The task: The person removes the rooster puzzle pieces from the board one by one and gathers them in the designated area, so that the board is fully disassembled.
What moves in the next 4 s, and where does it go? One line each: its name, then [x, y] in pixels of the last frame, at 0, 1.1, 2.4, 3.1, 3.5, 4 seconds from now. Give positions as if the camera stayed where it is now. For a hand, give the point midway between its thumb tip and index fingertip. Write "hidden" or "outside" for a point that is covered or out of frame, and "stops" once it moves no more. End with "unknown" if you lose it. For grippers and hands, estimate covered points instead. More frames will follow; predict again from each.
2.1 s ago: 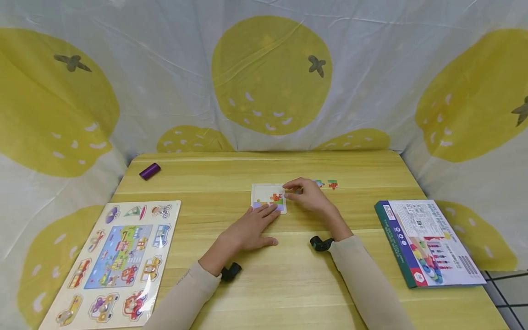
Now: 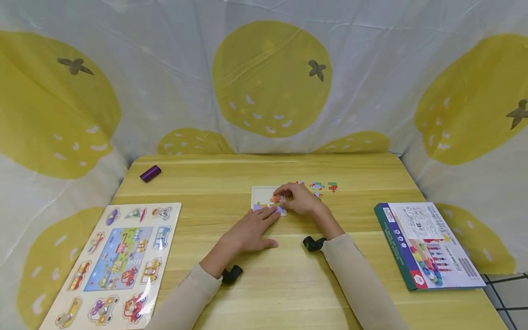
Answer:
orange and red puzzle piece: [277, 198] [299, 193] [334, 198] stops
right hand: [272, 200] [296, 192] [331, 196] [327, 190] [314, 188] [288, 189]

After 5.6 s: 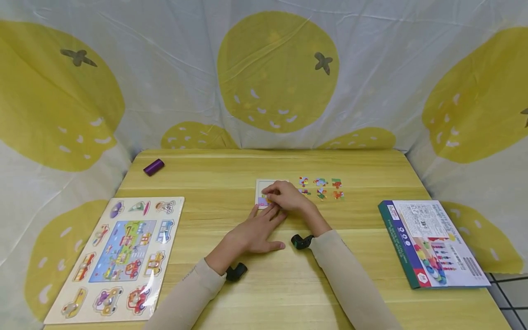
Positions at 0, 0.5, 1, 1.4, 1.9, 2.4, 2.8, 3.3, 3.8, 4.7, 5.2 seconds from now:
purple corner puzzle piece: [262, 201] [262, 201] [262, 200] [264, 196] [280, 194] [301, 203] [305, 209] stops
right hand: [259, 195] [258, 196] [257, 196] [259, 191] [277, 188] [298, 199] [301, 205] [300, 205] [300, 202] [276, 192] [270, 194]

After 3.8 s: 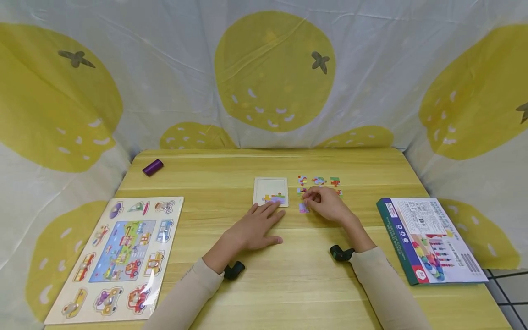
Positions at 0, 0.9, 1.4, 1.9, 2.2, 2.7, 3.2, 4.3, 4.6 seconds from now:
purple and yellow puzzle piece: [269, 198] [269, 198] [269, 198] [269, 199] [269, 200] [268, 199] [268, 198] [307, 199] [316, 204]
right hand: [299, 201] [275, 191] [269, 193] [264, 195] [265, 194] [263, 195] [264, 196] [304, 199] [313, 203]

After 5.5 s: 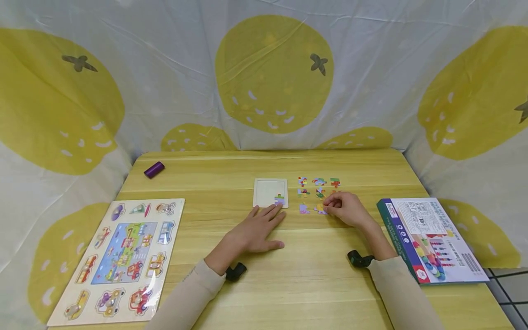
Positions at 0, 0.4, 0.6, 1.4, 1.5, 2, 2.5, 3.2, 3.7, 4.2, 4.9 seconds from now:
purple and green puzzle piece: [280, 200] [280, 200] [280, 200] [280, 200] [280, 200] [280, 200] [279, 199] [279, 199] [280, 199] [282, 196] [314, 197]
right hand: [320, 209] [320, 206] [317, 204] [291, 193] [288, 193] [277, 194] [272, 197] [273, 197] [274, 195] [276, 193] [309, 193]

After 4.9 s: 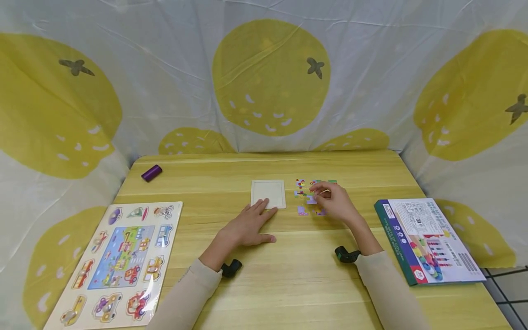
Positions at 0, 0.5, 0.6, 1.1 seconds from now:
purple and green puzzle piece: [312, 199] [331, 203] [333, 205] [337, 210]
right hand: [307, 195] [327, 198] [331, 199] [335, 206]

